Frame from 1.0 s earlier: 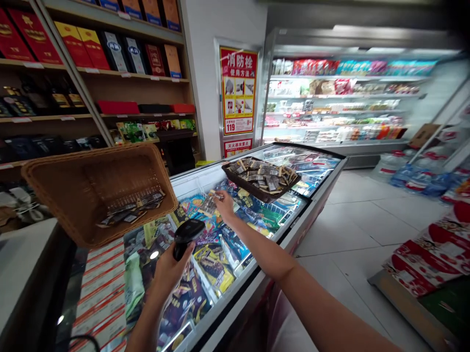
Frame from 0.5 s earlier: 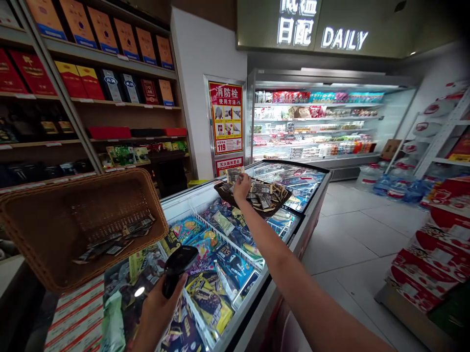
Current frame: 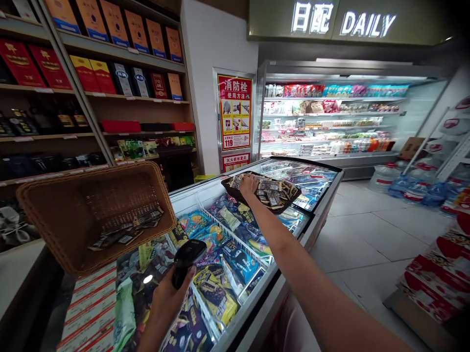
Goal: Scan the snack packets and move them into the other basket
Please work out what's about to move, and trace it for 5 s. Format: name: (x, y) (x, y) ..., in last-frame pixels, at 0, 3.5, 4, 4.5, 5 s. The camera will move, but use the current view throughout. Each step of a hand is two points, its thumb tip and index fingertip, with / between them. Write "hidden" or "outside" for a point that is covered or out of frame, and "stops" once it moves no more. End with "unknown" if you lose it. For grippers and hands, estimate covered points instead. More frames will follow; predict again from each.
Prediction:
black barcode scanner: (187, 257) (186, 257) (146, 258) (149, 260) (174, 255)
small snack packet: hidden hidden hidden (144, 230) (211, 218)
left hand: (194, 267)/(186, 285) (192, 266)/(185, 284) (158, 264)/(158, 275) (158, 264)/(158, 275) (186, 264)/(178, 276)
right hand: (245, 180)/(241, 180) (279, 170)/(277, 169) (148, 237)/(145, 237) (152, 237)/(152, 240) (213, 219)/(217, 215)

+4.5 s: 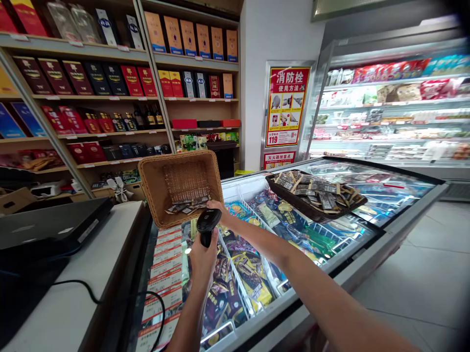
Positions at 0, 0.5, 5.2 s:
black barcode scanner: (208, 224) (226, 225) (213, 223)
small snack packet: (201, 202) (256, 204) hidden
left hand: (216, 229)/(213, 238) (237, 234)/(228, 243) (221, 229)/(217, 236)
right hand: (206, 209)/(206, 211) (257, 205)/(261, 202) (222, 207)/(225, 209)

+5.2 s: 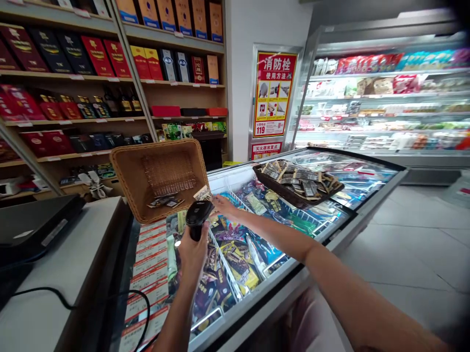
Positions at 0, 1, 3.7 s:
black barcode scanner: (198, 216) (223, 221) (184, 218)
small snack packet: (202, 195) (247, 194) hidden
left hand: (206, 222)/(203, 229) (230, 231)/(221, 240) (193, 222)/(192, 229)
right hand: (207, 200)/(210, 202) (251, 203)/(244, 201) (184, 203)/(188, 205)

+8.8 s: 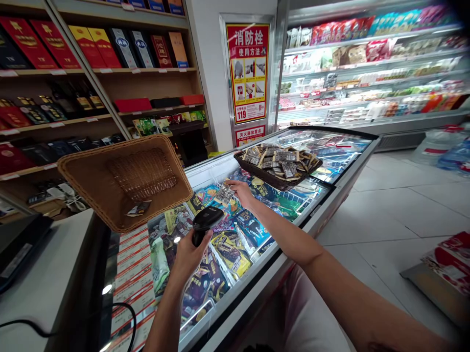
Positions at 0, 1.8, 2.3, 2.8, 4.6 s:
black barcode scanner: (206, 221) (192, 221) (156, 225) (159, 222) (199, 220)
small snack packet: (139, 209) (139, 209) (152, 205) (165, 202) (219, 189)
left hand: (211, 231)/(204, 242) (199, 227)/(196, 237) (165, 229)/(167, 232) (169, 227)/(171, 233) (206, 227)/(206, 233)
right hand: (230, 189)/(226, 184) (234, 151)/(231, 154) unknown

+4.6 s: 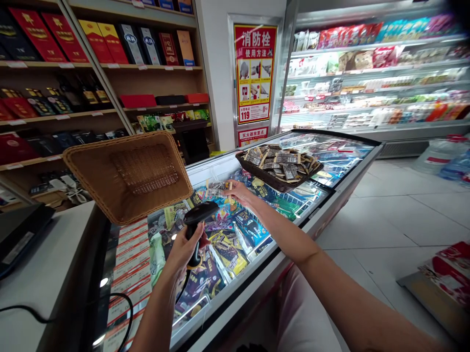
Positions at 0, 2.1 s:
right hand: (220, 195)/(225, 185) (221, 169)/(220, 166)

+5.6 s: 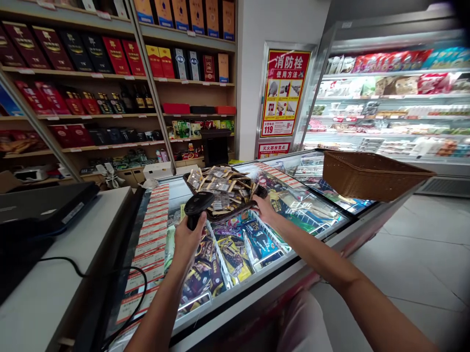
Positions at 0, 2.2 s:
light brown wicker basket: (371, 176) (354, 159)

